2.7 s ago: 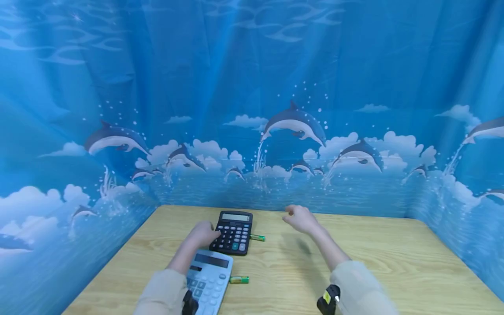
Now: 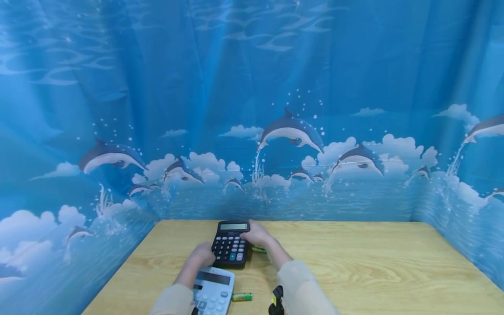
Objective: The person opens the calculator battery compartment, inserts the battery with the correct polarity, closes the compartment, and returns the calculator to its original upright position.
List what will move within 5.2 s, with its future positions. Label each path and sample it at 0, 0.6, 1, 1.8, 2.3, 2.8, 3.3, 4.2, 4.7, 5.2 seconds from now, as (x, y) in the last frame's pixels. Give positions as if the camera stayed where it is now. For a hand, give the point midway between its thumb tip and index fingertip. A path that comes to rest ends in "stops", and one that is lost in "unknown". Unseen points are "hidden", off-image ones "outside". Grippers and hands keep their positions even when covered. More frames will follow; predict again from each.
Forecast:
black calculator: (231, 243) (233, 234) (239, 233) (256, 229) (262, 231) (270, 235) (280, 238) (288, 241) stops
right hand: (242, 229) (250, 217) (260, 214) (278, 215) (286, 220) (295, 224) (306, 233) (317, 235) stops

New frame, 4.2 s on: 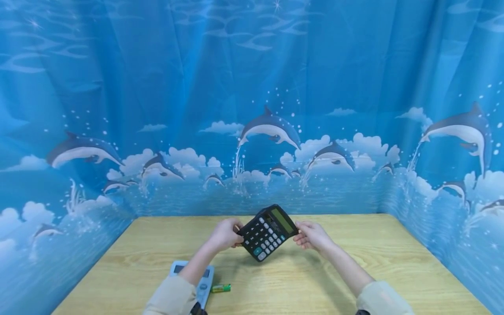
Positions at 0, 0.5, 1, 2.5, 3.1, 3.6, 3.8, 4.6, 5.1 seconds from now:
black calculator: (267, 234) (268, 233) (269, 230) (277, 250) (281, 258) (281, 260) stops
black battery cover: hidden hidden hidden (286, 247) (286, 257) (286, 260) (285, 261) stops
left hand: (242, 238) (244, 237) (243, 239) (257, 260) (260, 266) (261, 269) (262, 270) stops
right hand: (294, 227) (295, 227) (294, 230) (297, 242) (298, 247) (295, 248) (293, 248) (295, 249) (293, 252)

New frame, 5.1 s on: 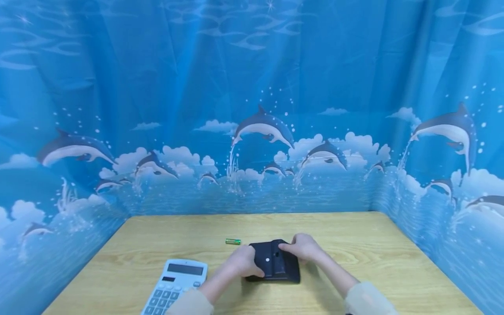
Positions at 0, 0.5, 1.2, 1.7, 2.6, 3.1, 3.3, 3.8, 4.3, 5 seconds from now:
black battery cover: (279, 262) (279, 263) (279, 262) (279, 262) (285, 258) (287, 255) (292, 245) hidden hidden hidden
left hand: (258, 269) (257, 274) (257, 274) (255, 276) (250, 276) (250, 276) (251, 276) (251, 277) (250, 279) (248, 282)
right hand: (286, 250) (282, 255) (282, 255) (282, 254) (284, 253) (287, 251) (294, 249) (310, 248) stops

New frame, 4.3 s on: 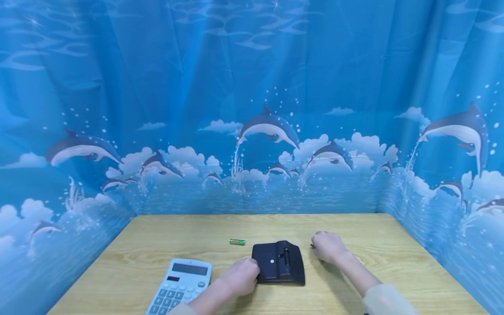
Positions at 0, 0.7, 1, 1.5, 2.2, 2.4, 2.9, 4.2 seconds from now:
green battery: (237, 242) (237, 242) (237, 242) (237, 242) (237, 242) (237, 242) (238, 241) (251, 236)
right hand: (316, 249) (315, 251) (307, 246) (285, 239) (254, 239) (249, 242) (243, 245) (251, 238)

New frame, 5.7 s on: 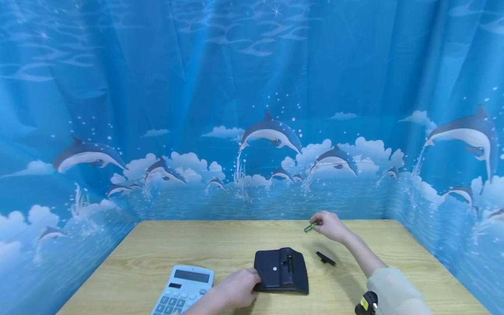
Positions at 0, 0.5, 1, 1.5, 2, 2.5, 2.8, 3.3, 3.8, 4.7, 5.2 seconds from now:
green battery: (310, 227) (303, 239) (295, 243) (296, 248) (294, 257) (291, 260) stops
right hand: (311, 228) (303, 237) (297, 241) (296, 245) (293, 251) (290, 255) stops

